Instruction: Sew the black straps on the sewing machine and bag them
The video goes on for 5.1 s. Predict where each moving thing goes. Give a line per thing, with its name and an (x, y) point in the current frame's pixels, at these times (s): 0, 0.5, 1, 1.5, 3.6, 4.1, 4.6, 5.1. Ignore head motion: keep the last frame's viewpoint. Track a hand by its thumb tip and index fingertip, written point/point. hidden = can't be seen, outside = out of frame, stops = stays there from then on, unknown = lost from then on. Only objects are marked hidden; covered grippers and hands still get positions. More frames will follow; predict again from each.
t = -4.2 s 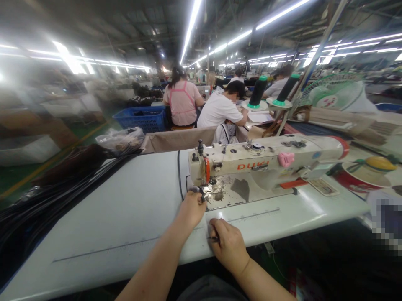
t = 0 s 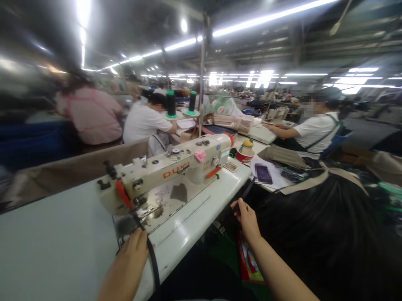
black strap: (151, 249) (153, 244) (140, 225) (123, 205) (123, 205) (121, 205) (94, 218) (48, 239)
black strap: (242, 199) (194, 224) (179, 231) (174, 232) (147, 235) (147, 235) (144, 236) (136, 234)
small black thread snips: (229, 221) (202, 230) (187, 235) (185, 235) (157, 240) (156, 238) (154, 230) (117, 253)
left hand: (143, 242)/(147, 231) (137, 241)/(146, 227) (137, 239)/(145, 229) (141, 237)/(145, 229) (130, 201)/(128, 190) (127, 200)/(129, 192) unknown
right hand: (239, 197)/(233, 206) (196, 235)/(191, 227) (178, 237)/(177, 235) (173, 237)/(173, 233) (152, 240)/(147, 230) (151, 238)/(146, 228) (154, 234)/(147, 222) (118, 255)/(116, 259)

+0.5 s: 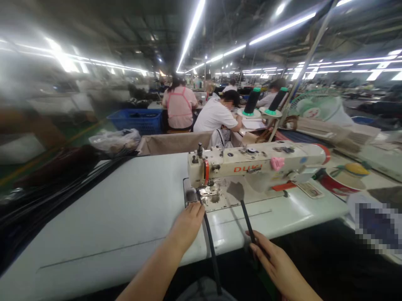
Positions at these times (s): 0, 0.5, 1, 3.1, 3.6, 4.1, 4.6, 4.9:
black strap: (207, 224) (201, 203) (193, 181) (190, 181) (189, 181) (176, 182) (157, 183) (144, 192)
black strap: (251, 232) (233, 229) (228, 227) (204, 214) (204, 214) (204, 214) (201, 209) (201, 209)
small black thread snips: (258, 243) (241, 238) (238, 236) (211, 223) (210, 221) (212, 214) (188, 215) (179, 218)
left hand: (196, 214)/(204, 207) (197, 213)/(204, 209) (200, 213)/(204, 209) (195, 181)/(195, 172) (194, 179)/(196, 173) unknown
right hand: (251, 244)/(245, 233) (233, 234)/(229, 231) (228, 231)/(225, 227) (208, 221)/(204, 210) (207, 219)/(204, 209) (212, 217)/(208, 204) (189, 217)/(186, 218) (176, 213)/(176, 224)

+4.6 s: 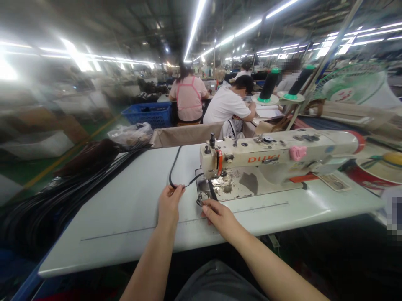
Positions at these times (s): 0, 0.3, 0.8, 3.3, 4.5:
black strap: (171, 173) (160, 181) (155, 185) hidden hidden
small black thread snips: (202, 203) (193, 206) (185, 204) (219, 217) (226, 215)
left hand: (181, 184)/(178, 186) (174, 199)/(170, 199) (169, 211)/(165, 210) (71, 218)/(75, 209) (207, 204)/(214, 193)
right hand: (203, 205)/(200, 207) (190, 201)/(190, 212) (184, 199)/(184, 210) (219, 211)/(216, 200) (222, 210)/(219, 202)

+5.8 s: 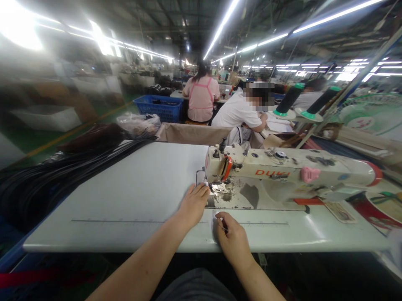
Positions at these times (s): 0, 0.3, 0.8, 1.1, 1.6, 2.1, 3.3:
black strap: (209, 187) (208, 185) (206, 181) (202, 163) (194, 166) (188, 172) (178, 215)
left hand: (203, 198)/(211, 191) (202, 195)/(211, 191) (208, 179)/(213, 177) (207, 179)/(211, 176) (205, 185)/(206, 185) (203, 189)/(205, 189) (208, 215)/(211, 200)

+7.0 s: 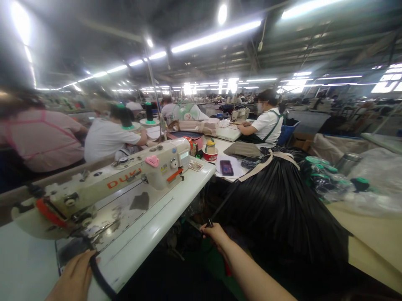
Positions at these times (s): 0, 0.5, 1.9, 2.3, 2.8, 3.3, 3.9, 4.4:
black strap: (95, 268) (99, 262) (74, 232) (73, 231) (78, 230) (72, 227) (70, 227) (27, 224)
black strap: (218, 209) (200, 200) (131, 236) (127, 239) (101, 258) (95, 254) (97, 253) (86, 253)
small black thread snips: (210, 223) (205, 209) (144, 235) (140, 239) (115, 256) (109, 254) (108, 253) (104, 245)
left hand: (90, 261)/(94, 251) (93, 261)/(99, 248) (84, 262)/(95, 242) (82, 254)/(94, 239) (75, 232)/(83, 221) (83, 220)/(79, 212) (77, 221)/(80, 213) (45, 224)/(49, 229)
right hand: (201, 220)/(204, 225) (196, 205)/(197, 212) (128, 241)/(135, 238) (124, 243)/(128, 241) (105, 258)/(100, 250) (99, 257)/(97, 250) (102, 255)/(98, 247) (98, 249)/(93, 243)

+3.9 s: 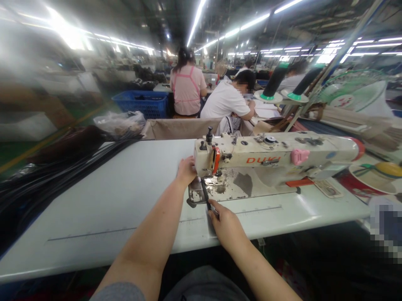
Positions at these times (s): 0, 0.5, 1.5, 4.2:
black strap: (195, 169) (184, 153) (141, 183) hidden
black strap: (209, 206) (209, 205) (207, 200) (207, 197)
small black thread snips: (215, 212) (220, 209) (174, 202) hidden
left hand: (200, 168)/(202, 163) (190, 159)/(189, 164) (155, 207)/(151, 206) unknown
right hand: (212, 211)/(208, 200) (216, 209)/(213, 200) (173, 196)/(172, 210) (213, 216)/(209, 200)

